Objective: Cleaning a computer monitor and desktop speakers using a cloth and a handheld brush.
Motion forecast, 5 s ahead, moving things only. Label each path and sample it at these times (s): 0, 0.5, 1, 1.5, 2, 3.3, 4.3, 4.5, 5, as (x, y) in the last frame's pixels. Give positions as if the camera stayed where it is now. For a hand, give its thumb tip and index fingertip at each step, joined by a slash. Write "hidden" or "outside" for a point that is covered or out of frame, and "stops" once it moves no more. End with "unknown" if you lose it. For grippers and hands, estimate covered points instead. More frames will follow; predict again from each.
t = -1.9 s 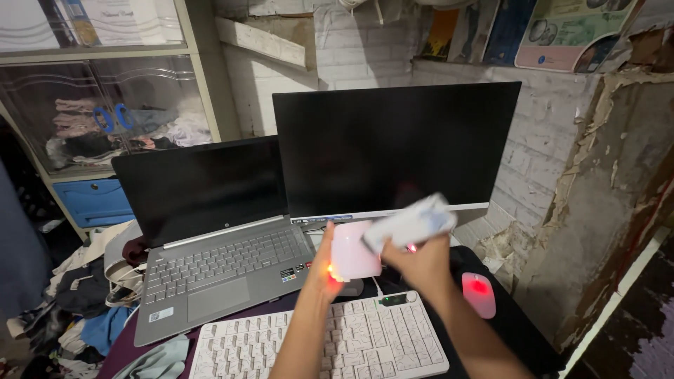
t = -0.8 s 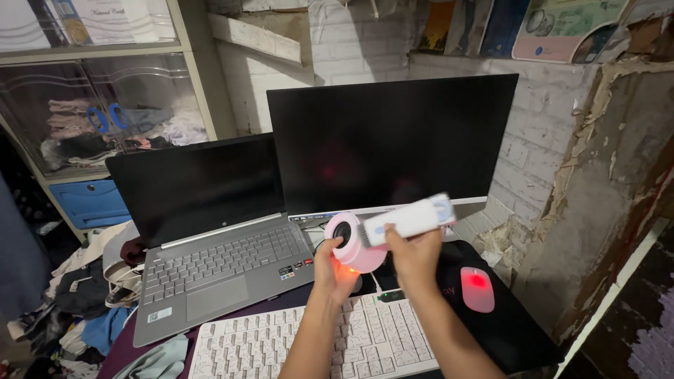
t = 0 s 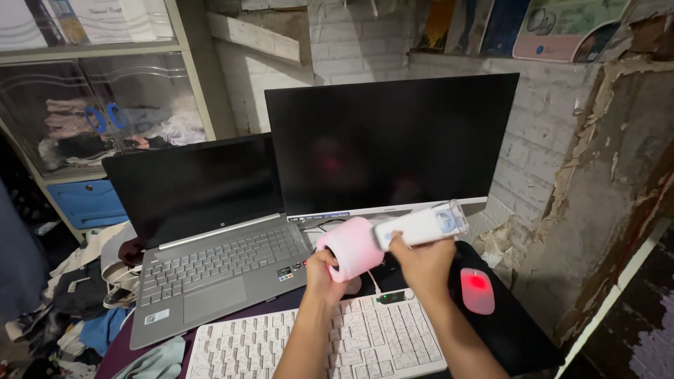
white light-up speaker: (351, 248) (348, 243) (343, 249) (355, 257) (358, 262) (360, 255) (328, 247) (319, 245) (306, 245)
white handheld cleaning brush: (419, 226) (393, 244) (389, 238) (403, 203) (398, 205) (381, 233) (446, 202) (440, 209) (415, 234)
left hand: (334, 261)/(348, 236) (336, 267)/(348, 222) (333, 272)/(347, 219) (342, 276)/(346, 219) (352, 276)/(350, 229) (368, 278)/(351, 215) (323, 249)/(326, 239) (308, 241)/(317, 241) (283, 236)/(301, 239)
right hand: (394, 234)/(406, 222) (366, 262)/(383, 234) (369, 259)/(384, 225) (381, 226)/(392, 209) (378, 231)/(389, 211) (378, 261)/(375, 239) (433, 209)/(437, 199) (431, 214)/(430, 205) (417, 242)/(416, 226)

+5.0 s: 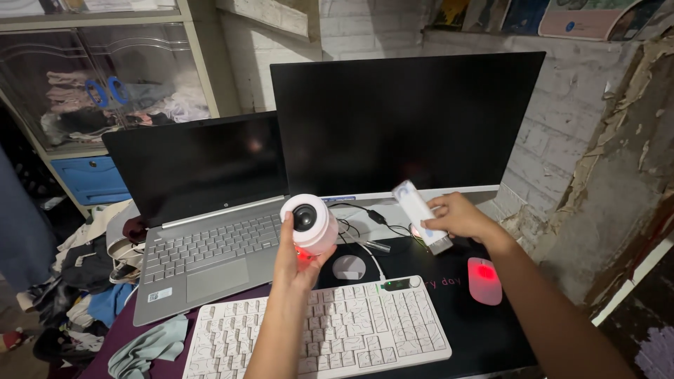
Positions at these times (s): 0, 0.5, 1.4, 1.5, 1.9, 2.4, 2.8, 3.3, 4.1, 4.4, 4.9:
white light-up speaker: (310, 225) (306, 225) (306, 227) (306, 228) (302, 227) (301, 226) (305, 227) (318, 205) (373, 211) (377, 215) (376, 217)
white handheld cleaning brush: (422, 217) (429, 254) (425, 265) stops
small clear spray bottle: (376, 246) (376, 246) (376, 246) (376, 246) (376, 246) (357, 235) (364, 212) (394, 199) (454, 198) (451, 200) (448, 206)
small clear bottle cap: hidden hidden hidden hidden hidden hidden (363, 199) (394, 182) (447, 185) (445, 189) (444, 196)
left hand: (286, 215)/(305, 219) (281, 217)/(298, 217) (283, 220)/(301, 220) (282, 219)/(301, 220) (281, 220)/(301, 220) (280, 220)/(298, 220) (282, 220)/(303, 221) (299, 193)/(314, 198) (367, 193)/(361, 202) (370, 198)/(366, 209) (365, 204)/(360, 218)
right hand: (424, 225)/(424, 209) (433, 258)/(436, 254) (410, 240)/(411, 236) (393, 241)/(394, 237) (372, 251)/(371, 237) (374, 247)/(372, 233) (368, 221)/(369, 210) (396, 210)/(396, 193) (444, 214)/(443, 196) (441, 217)/(442, 202) (441, 223)/(442, 207)

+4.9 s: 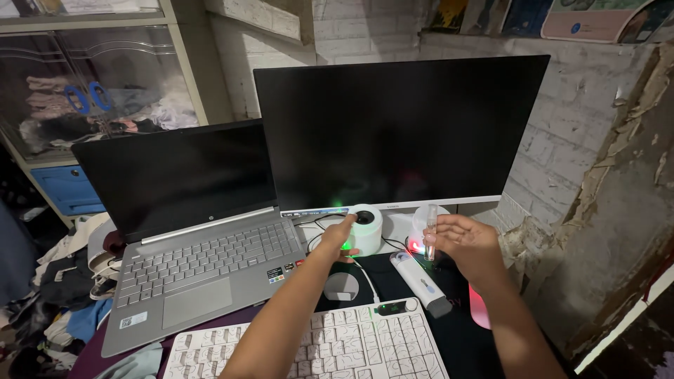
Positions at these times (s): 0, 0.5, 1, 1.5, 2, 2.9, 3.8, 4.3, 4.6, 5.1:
white light-up speaker: (364, 231) (368, 236) (366, 234) (366, 234) (366, 234) (366, 234) (366, 234) (377, 223) (378, 221) (377, 205)
small clear spray bottle: (431, 234) (427, 239) (399, 261) (393, 279) (394, 288) (450, 269) (451, 263) (460, 258) stops
small clear bottle cap: (433, 212) (428, 216) hidden hidden hidden (372, 258) (385, 271) stops
left hand: (355, 215)/(350, 229) (363, 218)/(352, 237) (386, 207)/(391, 203) (398, 227)/(415, 229) (401, 219)/(412, 229) (383, 271)/(385, 261) (371, 227)/(365, 206) (372, 245)/(357, 203) (378, 243)/(361, 204) (376, 231)/(357, 189)
right hand: (431, 239)/(432, 221) (425, 243)/(426, 226) (400, 256)/(401, 240) (397, 258)/(396, 238) (396, 279)/(393, 271) (448, 273)/(446, 263) (450, 271)/(449, 261) (457, 266)/(456, 255) (457, 268)/(456, 256) (455, 260)/(451, 254)

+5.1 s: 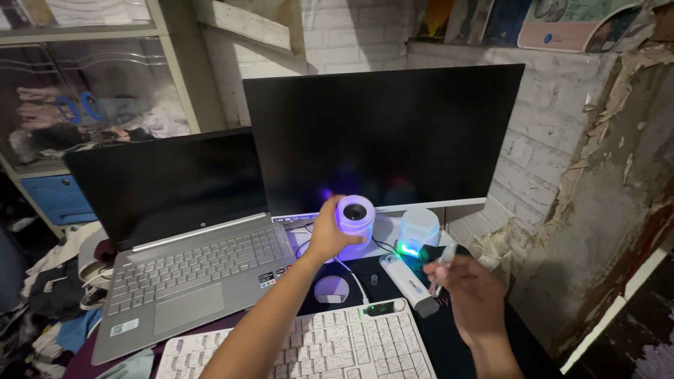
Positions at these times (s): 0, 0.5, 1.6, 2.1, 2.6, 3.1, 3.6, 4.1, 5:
white light-up speaker: (355, 222) (349, 199) (315, 215) (317, 217) (316, 221) (319, 220) (318, 220) (325, 214) (327, 219)
small clear spray bottle: (442, 270) (438, 238) hidden hidden (373, 247) (377, 246) (375, 245) hidden hidden
left hand: (364, 241)/(345, 199) (367, 226)/(335, 169) (297, 202)/(318, 194) (296, 203)/(321, 196) (283, 203)/(312, 195) (288, 203)/(319, 197) (304, 218)/(318, 207) (327, 217)/(320, 198) (351, 236)/(312, 199)
right hand: (442, 271)/(439, 264) (429, 245)/(422, 236) (361, 222)/(365, 256) (367, 221)/(366, 257) (378, 225)/(380, 266) (383, 225)/(384, 267) (380, 222)/(380, 264) (377, 224)/(381, 261) (403, 227)/(409, 271)

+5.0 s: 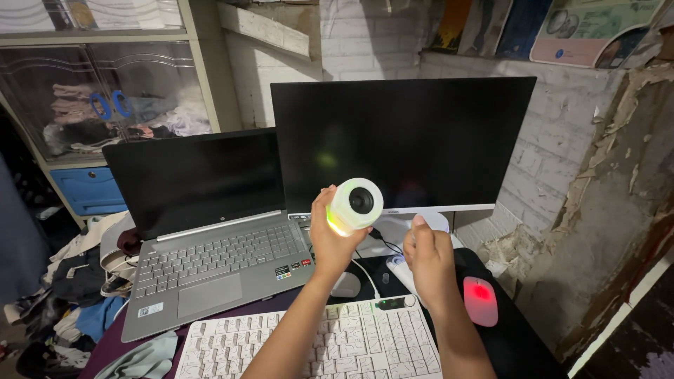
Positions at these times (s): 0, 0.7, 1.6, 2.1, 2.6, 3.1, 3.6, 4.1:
white light-up speaker: (354, 206) (353, 209) (364, 221) (331, 206) (315, 211) stops
small clear spray bottle: hidden hidden hidden (398, 218) (377, 251) stops
left hand: (369, 228)/(335, 191) (365, 232)/(340, 193) (365, 242)/(351, 197) (347, 225)/(310, 195) (317, 217)/(303, 206) (317, 213)/(310, 202) (313, 214)/(305, 205) (311, 215)/(310, 207)
right hand: (419, 218)/(424, 258) (438, 222)/(440, 261) (414, 214)/(418, 253) (394, 225)/(388, 217) (375, 249)/(382, 246) (376, 258)/(382, 257) (386, 226)/(388, 216) (169, 304)/(159, 287)

